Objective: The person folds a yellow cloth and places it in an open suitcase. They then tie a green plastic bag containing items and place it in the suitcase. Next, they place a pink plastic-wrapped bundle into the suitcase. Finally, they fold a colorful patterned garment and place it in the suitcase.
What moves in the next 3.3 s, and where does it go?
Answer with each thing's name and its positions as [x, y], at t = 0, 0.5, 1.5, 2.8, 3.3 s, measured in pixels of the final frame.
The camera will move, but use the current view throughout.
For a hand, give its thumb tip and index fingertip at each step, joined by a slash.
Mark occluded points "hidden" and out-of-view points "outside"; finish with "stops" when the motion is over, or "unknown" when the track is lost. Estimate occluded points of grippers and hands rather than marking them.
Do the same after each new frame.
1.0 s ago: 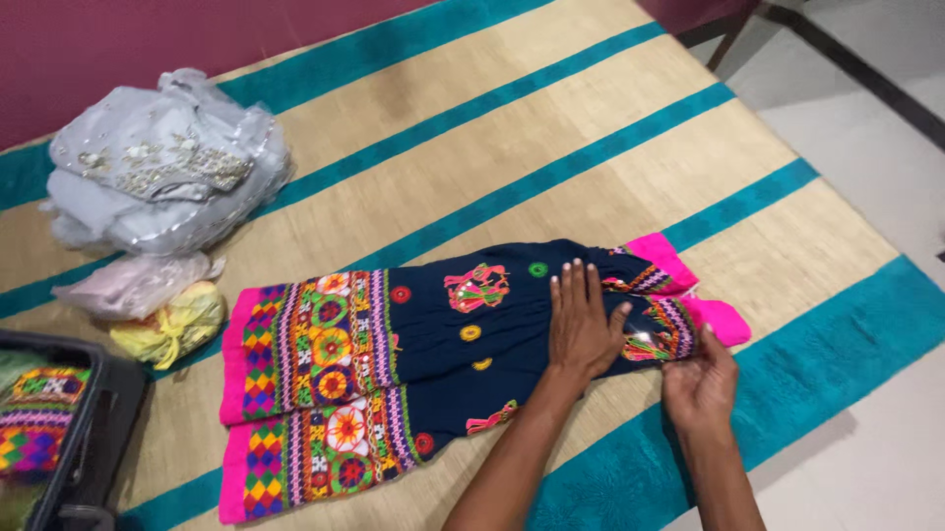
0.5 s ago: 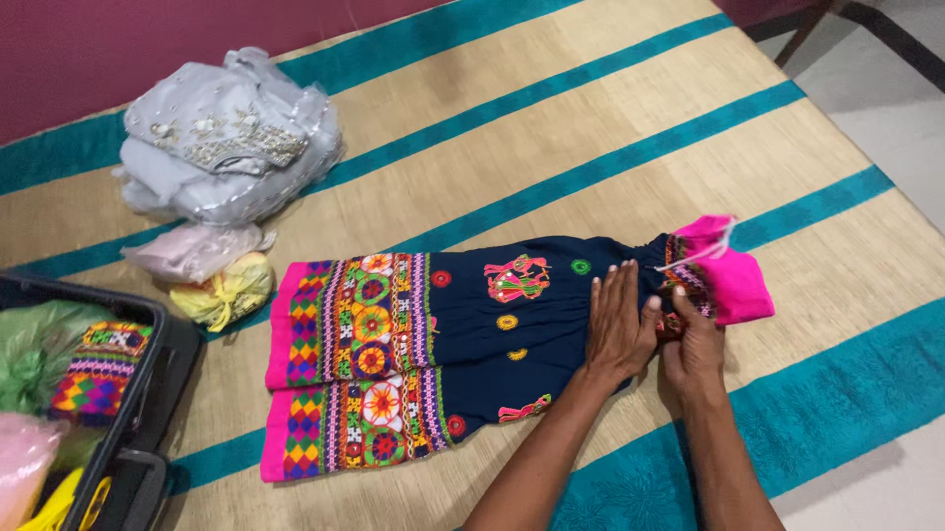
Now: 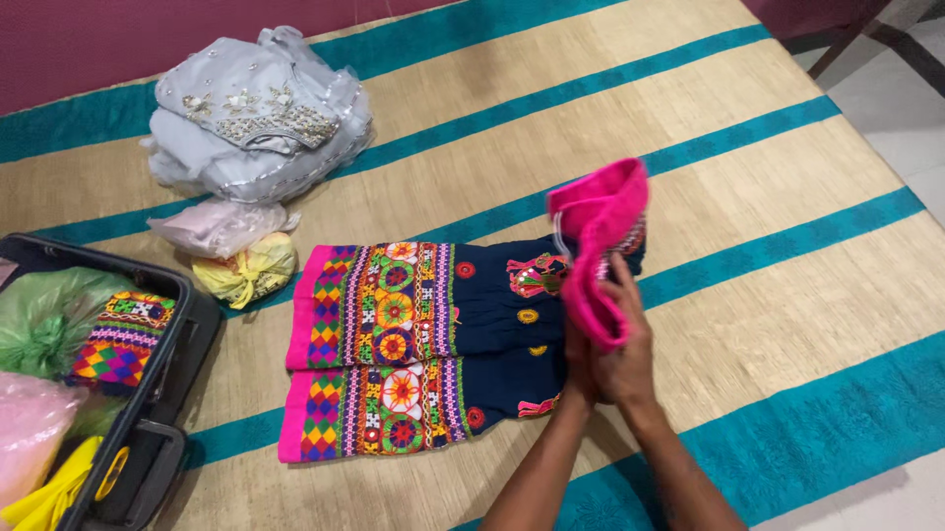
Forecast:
navy embroidered garment with pink trim: [465, 339] [447, 343] [441, 340] [449, 345] [460, 340]
left hand: [575, 311]/[597, 285] [519, 342]/[540, 315] [521, 311]/[503, 270] [519, 319]/[501, 279] [545, 336]/[523, 291]
right hand: [581, 315]/[591, 285] [495, 379]/[493, 330] [527, 398]/[514, 346] [610, 288]/[625, 264] [574, 305]/[586, 305]

